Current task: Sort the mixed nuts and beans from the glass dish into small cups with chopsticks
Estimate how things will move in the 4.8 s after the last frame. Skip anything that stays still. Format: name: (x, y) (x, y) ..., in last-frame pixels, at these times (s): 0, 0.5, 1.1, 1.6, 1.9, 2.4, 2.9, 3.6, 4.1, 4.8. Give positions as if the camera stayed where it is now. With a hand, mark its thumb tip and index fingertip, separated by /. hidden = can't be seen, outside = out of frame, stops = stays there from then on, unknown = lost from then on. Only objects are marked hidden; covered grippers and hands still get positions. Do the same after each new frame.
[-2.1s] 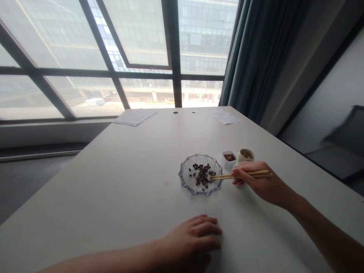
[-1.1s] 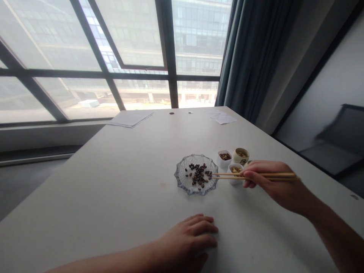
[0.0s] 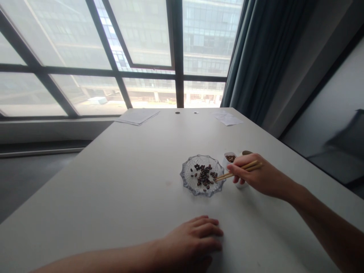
pair of wooden chopsticks: (238, 171) (277, 172) (315, 187) (241, 179) (241, 179) (295, 187) (242, 182) (244, 182) (243, 182) (315, 191)
right hand: (224, 167)/(232, 181) (266, 161)/(261, 170) (296, 174)/(288, 176) (233, 173)/(234, 185) (234, 173)/(232, 184) (276, 176)/(268, 177) (238, 175)/(233, 182) (238, 177)/(236, 188) (237, 176)/(232, 186) (317, 181)/(305, 181)

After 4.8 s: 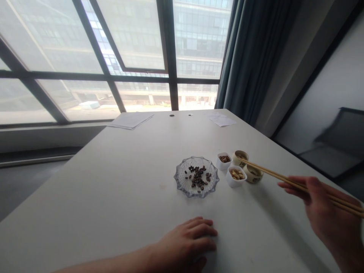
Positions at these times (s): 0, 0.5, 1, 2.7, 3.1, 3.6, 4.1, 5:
pair of wooden chopsticks: (300, 187) (235, 181) (236, 183) (302, 179) (246, 189) (220, 184) (226, 184) (266, 191)
left hand: (205, 263)/(216, 255) (207, 263)/(216, 255) (210, 268)/(216, 257) (208, 260)/(215, 252) (207, 262)/(212, 251) (207, 267)/(212, 254) (208, 265)/(213, 252) (200, 253)/(215, 249)
right hand: (301, 176)/(291, 178) (226, 174)/(229, 191) (225, 174)/(228, 192) (311, 171)/(296, 173) (241, 182)/(235, 189) (215, 176)/(212, 190) (223, 176)/(217, 184) (267, 180)/(255, 184)

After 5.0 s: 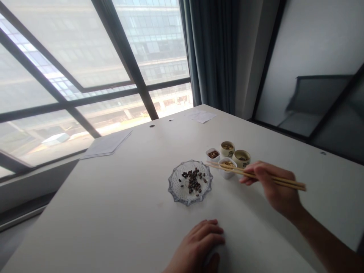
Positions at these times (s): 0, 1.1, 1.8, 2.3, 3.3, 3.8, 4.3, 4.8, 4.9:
pair of wooden chopsticks: (255, 175) (212, 183) (215, 184) (215, 184) (291, 163) (227, 184) (204, 183) (210, 181) (220, 178)
left hand: (215, 255)/(227, 246) (218, 258)/(227, 248) (219, 259)/(227, 249) (219, 259)/(228, 249) (218, 256)/(227, 248) (218, 257)/(228, 248) (223, 257)/(227, 249) stops
right hand: (253, 165)/(245, 171) (207, 178)/(208, 189) (211, 177)/(211, 188) (212, 177)/(210, 188) (287, 150)/(278, 155) (224, 176)/(221, 187) (198, 177)/(201, 191) (206, 172)/(204, 182) (216, 170)/(211, 177)

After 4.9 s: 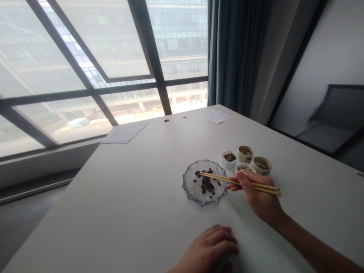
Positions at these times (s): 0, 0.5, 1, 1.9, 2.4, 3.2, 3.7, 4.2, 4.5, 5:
pair of wooden chopsticks: (240, 183) (225, 185) (229, 187) (284, 187) (222, 181) (317, 184) (232, 180) (224, 182) (232, 181) (226, 183)
right hand: (236, 173)/(229, 180) (219, 179)/(217, 190) (226, 178)/(219, 188) (276, 175)/(265, 179) (216, 175)/(215, 187) (315, 168)/(303, 172) (227, 174)/(224, 182) (218, 174)/(217, 186) (226, 173)/(223, 183) (219, 177)/(218, 188)

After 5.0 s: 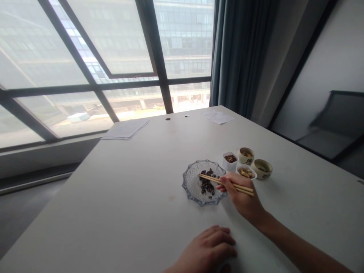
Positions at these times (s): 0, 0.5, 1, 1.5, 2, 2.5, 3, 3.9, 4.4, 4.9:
pair of wooden chopsticks: (226, 184) (229, 186) (233, 188) (229, 187) (231, 187) (336, 195) (253, 186) (234, 186) (230, 190) (274, 201)
left hand: (232, 268)/(238, 261) (232, 268)/(236, 261) (231, 268)/(238, 261) (233, 269)/(237, 260) (232, 268)/(237, 260) (224, 263)/(237, 260) (226, 262)/(237, 259) (234, 268)/(238, 259) (234, 270)/(237, 260) (236, 271)/(238, 261)
right hand: (220, 177)/(219, 188) (223, 179)/(223, 190) (227, 181)/(225, 193) (223, 180)/(220, 190) (226, 180)/(221, 188) (325, 178)/(311, 180) (250, 180)/(244, 188) (227, 181)/(225, 188) (224, 188)/(220, 191) (260, 194)/(252, 195)

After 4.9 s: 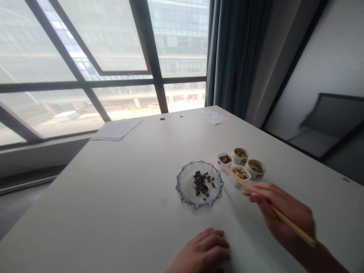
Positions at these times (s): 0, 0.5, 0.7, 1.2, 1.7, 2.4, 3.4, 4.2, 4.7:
pair of wooden chopsticks: (267, 202) (295, 199) (238, 192) (225, 188) (297, 200) (225, 186) (301, 189) (241, 186) (250, 182)
left hand: outside/(232, 264) (225, 269)/(232, 263) (226, 268)/(232, 263) (228, 272)/(232, 263) outside/(232, 263) (229, 272)/(231, 262) outside/(232, 262) outside/(231, 262) outside/(230, 263)
right hand: (254, 196)/(246, 197) (281, 187)/(272, 189) (231, 187)/(227, 195) (219, 183)/(216, 193) (286, 186)/(273, 187) (218, 184)/(217, 189) (305, 186)/(294, 186) (236, 178)/(230, 184) (250, 172)/(243, 177)

